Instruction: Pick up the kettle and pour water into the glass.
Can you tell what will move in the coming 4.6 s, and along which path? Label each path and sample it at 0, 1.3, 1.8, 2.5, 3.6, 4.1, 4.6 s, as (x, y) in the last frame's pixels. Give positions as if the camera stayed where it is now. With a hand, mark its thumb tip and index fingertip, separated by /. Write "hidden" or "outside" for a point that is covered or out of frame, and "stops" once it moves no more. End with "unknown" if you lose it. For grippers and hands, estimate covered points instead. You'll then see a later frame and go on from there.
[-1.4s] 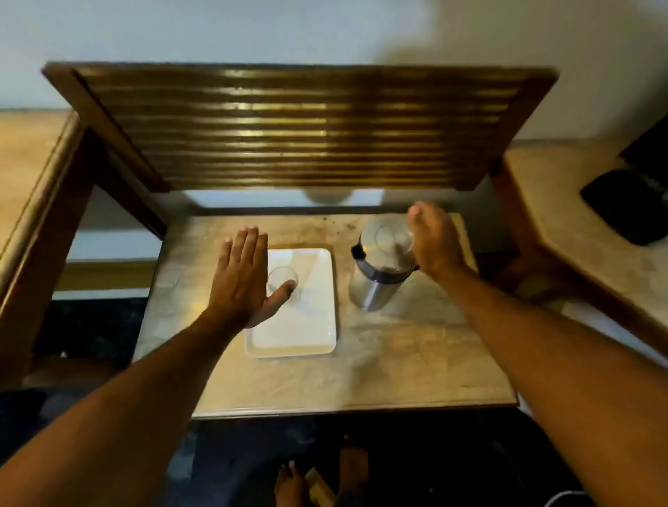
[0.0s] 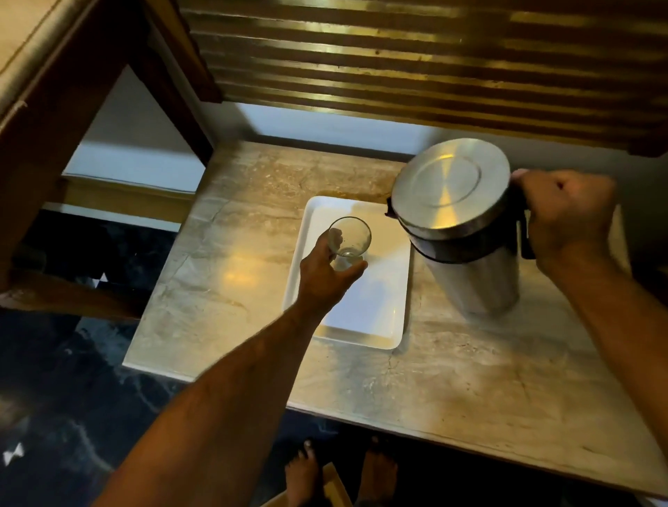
stainless steel kettle with black handle: (466, 236) (445, 258) (458, 255) (458, 249) (445, 243) (450, 244) (443, 259)
right hand: (520, 168)/(514, 199) (413, 163)/(444, 189) (403, 167)/(441, 189) (399, 162)/(440, 185) (385, 158)/(427, 179) (396, 154)/(437, 178) (450, 173)/(473, 206)

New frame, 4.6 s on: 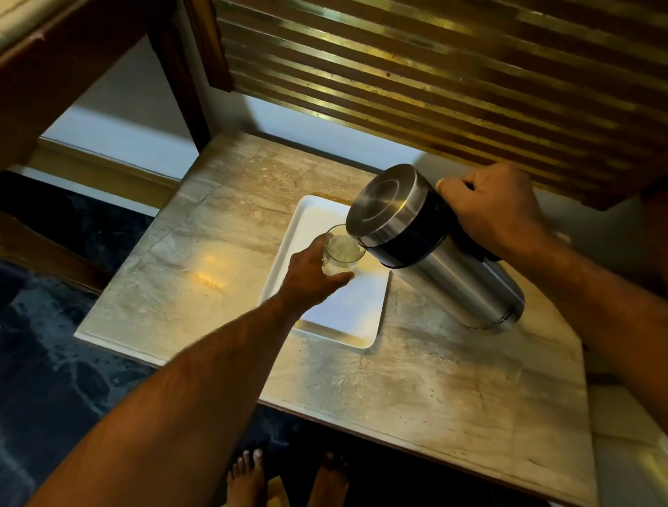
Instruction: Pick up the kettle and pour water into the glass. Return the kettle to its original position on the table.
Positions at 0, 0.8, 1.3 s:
stainless steel kettle with black handle: (433, 251) (480, 241) (495, 254)
right hand: (446, 179)/(462, 210) (560, 207)/(541, 231) (571, 241)/(556, 249)

